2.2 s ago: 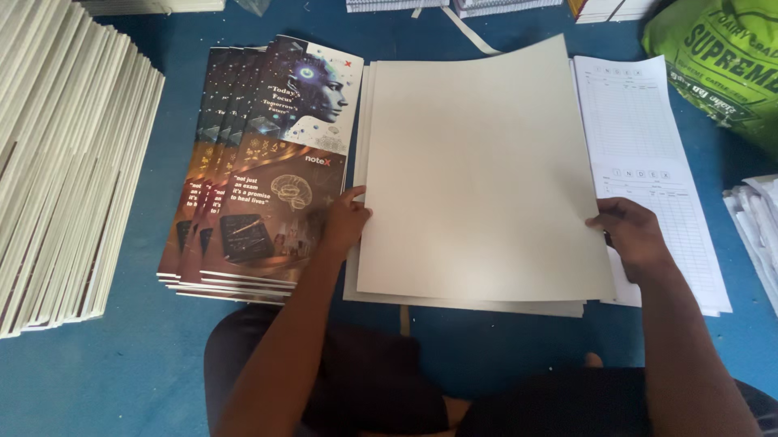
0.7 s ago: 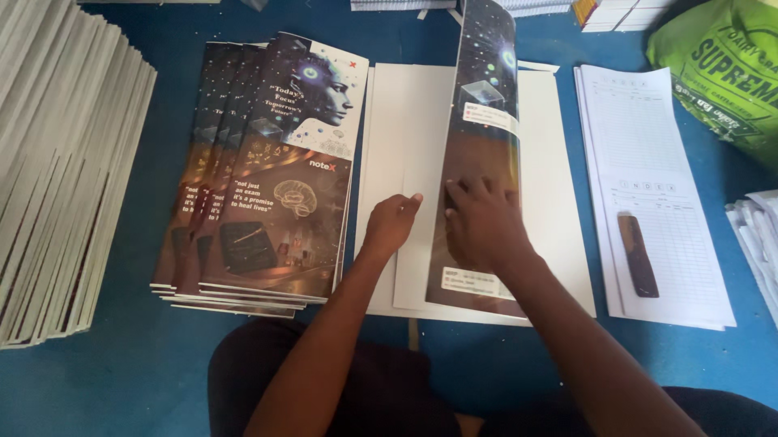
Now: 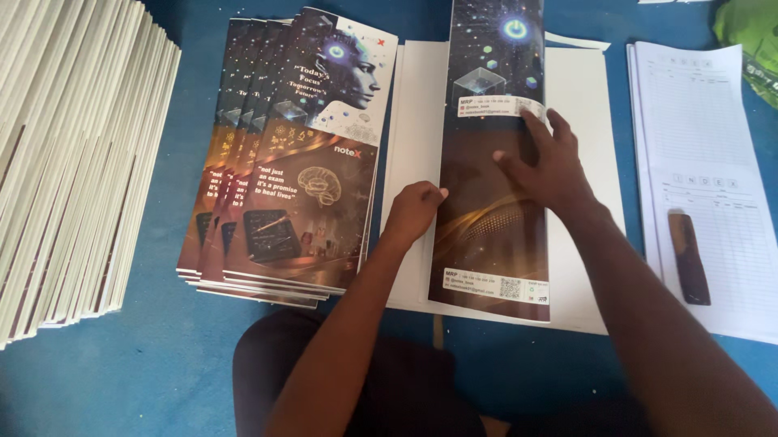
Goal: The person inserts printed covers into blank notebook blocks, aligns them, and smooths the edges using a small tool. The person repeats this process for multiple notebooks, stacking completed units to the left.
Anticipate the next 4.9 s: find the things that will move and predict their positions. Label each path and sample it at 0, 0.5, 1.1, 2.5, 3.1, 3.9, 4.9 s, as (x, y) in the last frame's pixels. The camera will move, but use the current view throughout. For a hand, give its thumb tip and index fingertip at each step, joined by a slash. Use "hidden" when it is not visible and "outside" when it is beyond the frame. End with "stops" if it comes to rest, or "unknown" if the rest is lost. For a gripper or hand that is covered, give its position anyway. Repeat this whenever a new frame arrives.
left hand: (445, 192)/(437, 202) (446, 200)/(429, 209) (443, 206)/(433, 195) (437, 196)/(434, 187) (453, 210)/(459, 184) (458, 195)/(465, 165) (454, 211)/(466, 163)
right hand: (502, 160)/(528, 113) (491, 171)/(519, 126) (485, 177)/(513, 133) (477, 182)/(503, 142) (475, 183)/(499, 146) (560, 177)/(562, 155) (678, 261)/(696, 258)

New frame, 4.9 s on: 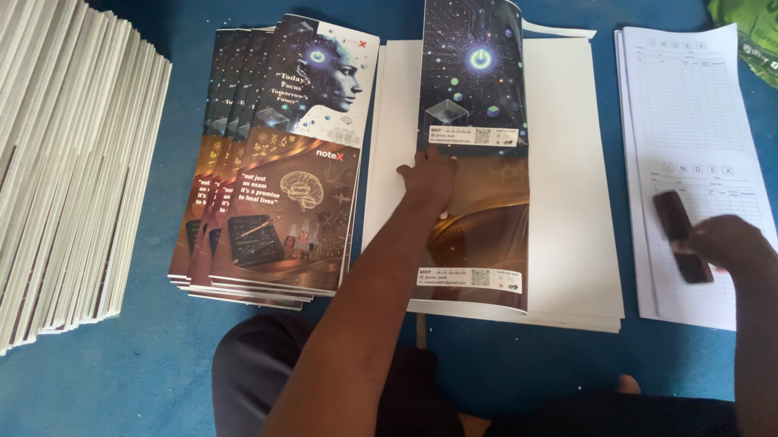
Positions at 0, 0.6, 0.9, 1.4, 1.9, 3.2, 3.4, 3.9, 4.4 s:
small brown creasing tool: (682, 237) (510, 190) (528, 168) (528, 121) (537, 72) (527, 87) (531, 109) (530, 163) (526, 209)
left hand: (441, 208)/(453, 160) (444, 183)/(452, 161) (443, 195)/(452, 162) (449, 204)/(453, 159) (450, 200)/(455, 161) (446, 207)/(455, 151) stops
right hand: (677, 250)/(696, 246) (526, 198)/(513, 176) (536, 184)/(529, 156) (535, 139)/(535, 110) (545, 90)/(546, 63) (535, 103)/(533, 79) (536, 123)/(533, 99) (539, 177)/(529, 154) (539, 214)/(526, 195)

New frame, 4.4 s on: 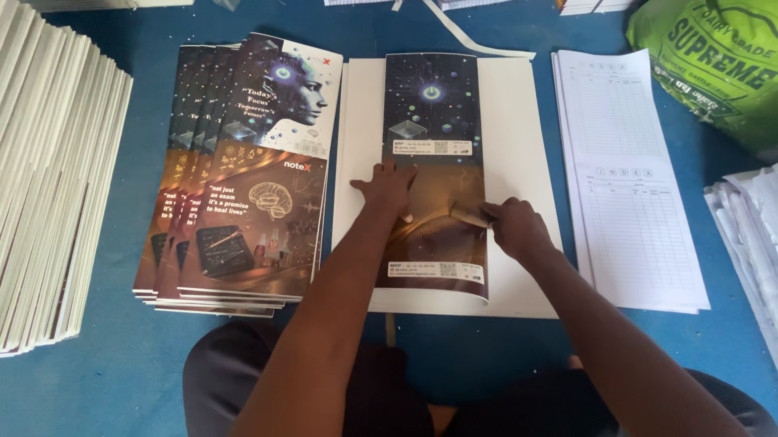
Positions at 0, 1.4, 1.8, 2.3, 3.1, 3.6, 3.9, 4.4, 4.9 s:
printed notebook cover sheet: (433, 170) (432, 171) (430, 169) (438, 170) (424, 163) (376, 133) (311, 148) (278, 162) (279, 166)
small brown creasing tool: (481, 218) (491, 297) (581, 217) (638, 226) (638, 234) stops
left hand: (408, 221)/(413, 166) (407, 220)/(415, 165) (406, 217)/(411, 167) (411, 219)/(410, 194) (492, 251)/(458, 195) (368, 211)/(359, 142) (269, 205)/(279, 163) (223, 230)/(222, 197) (254, 216)/(242, 192)
right hand: (495, 222)/(482, 205) (498, 293)/(483, 280) (583, 228)/(585, 206) (622, 238)/(671, 218) (505, 207)/(467, 214) (486, 222)/(478, 234) (486, 221)/(478, 234) (539, 235)/(572, 226) (540, 236)/(572, 234)

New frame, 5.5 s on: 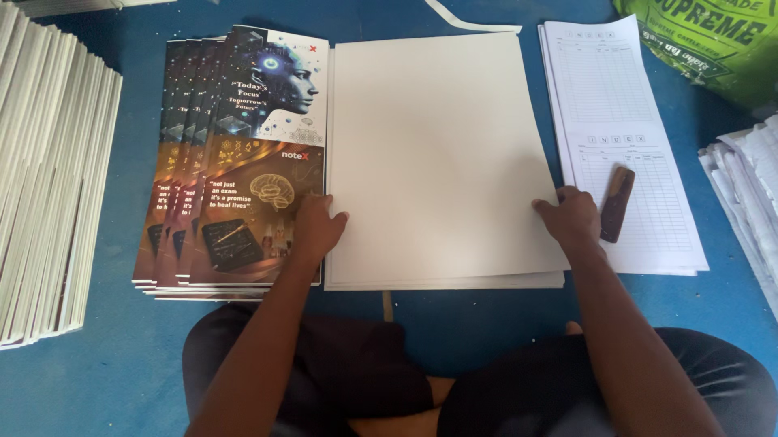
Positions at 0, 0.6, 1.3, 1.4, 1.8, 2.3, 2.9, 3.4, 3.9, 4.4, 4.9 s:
printed notebook cover sheet: (438, 158) (449, 156) (479, 158) (481, 154) (512, 166) (504, 161) (500, 148) (496, 143) (486, 148) (491, 150) (488, 155)
left hand: (346, 214)/(330, 197) (343, 198)/(327, 189) (385, 190)/(378, 182) (394, 177)/(382, 177) (412, 188)/(399, 191) (435, 185)/(423, 186) (433, 184)/(423, 177) (435, 185)/(426, 166) (429, 170)/(429, 171) (446, 174)/(433, 172) (441, 180)/(433, 174)
right hand: (535, 204)/(558, 197) (561, 185)/(566, 176) (569, 159)/(568, 141) (565, 159)/(569, 142) (609, 146)/(620, 134) (542, 144)/(537, 114) (469, 186)/(506, 111) (505, 157)/(500, 125) (482, 179)/(515, 113) (480, 181)/(521, 119) (477, 184)/(515, 128)

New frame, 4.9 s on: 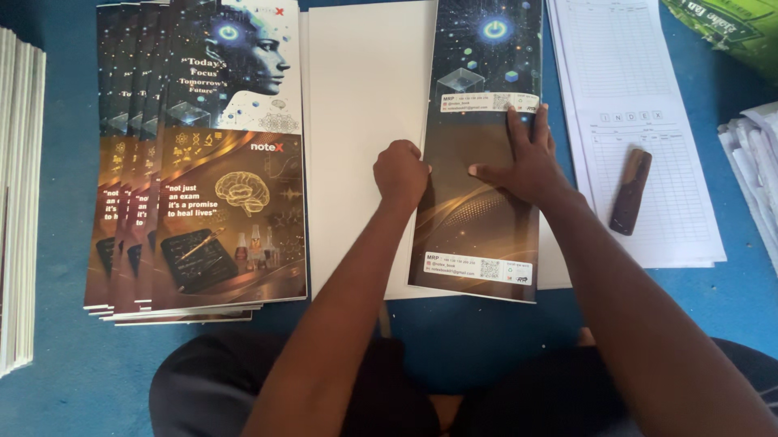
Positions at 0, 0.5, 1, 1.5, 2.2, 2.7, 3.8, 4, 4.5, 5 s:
small brown creasing tool: (630, 191) (630, 191) (630, 191) (630, 191) (630, 191) (625, 187) (529, 93) (528, 67) (533, 11) outside
left hand: (428, 167)/(418, 160) (414, 162)/(418, 158) (418, 162)/(419, 156) (428, 159)/(432, 139) (442, 185)/(442, 128) (443, 176)/(443, 125) (446, 181)/(447, 123) stops
right hand: (471, 175)/(513, 107) (468, 179)/(509, 111) (467, 179)/(509, 114) (464, 178)/(504, 116) (542, 144)/(551, 119) (619, 180)/(638, 190) (532, 108)/(529, 81) (532, 83)/(532, 56) (536, 30)/(540, 6) (536, 9)/outside

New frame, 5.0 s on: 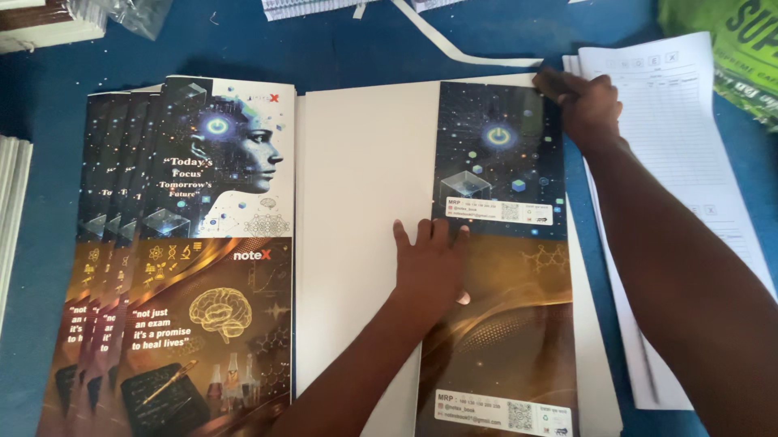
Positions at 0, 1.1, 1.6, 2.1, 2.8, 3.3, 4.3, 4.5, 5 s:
printed notebook cover sheet: (502, 245) (509, 245) (509, 245) (505, 232) (510, 237) (495, 229) (498, 254) (466, 223) (309, 249)
small brown creasing tool: (563, 91) (558, 295) (563, 336) (571, 332) outside (690, 380) (722, 395) stops
left hand: (462, 302)/(461, 228) (471, 299)/(469, 226) (472, 297)/(469, 224) (467, 284)/(464, 213) (469, 286)/(466, 213) (455, 276)/(452, 233) (540, 309)/(514, 267) (463, 298)/(436, 253) (220, 299)/(230, 261)
right hand: (561, 99)/(564, 77) (553, 288)/(545, 258) (564, 323)/(554, 301) (570, 324)/(559, 296) (587, 429)/(558, 410) (661, 359)/(688, 340) (556, 373)/(550, 318) (577, 348)/(612, 331) (581, 348)/(611, 330)

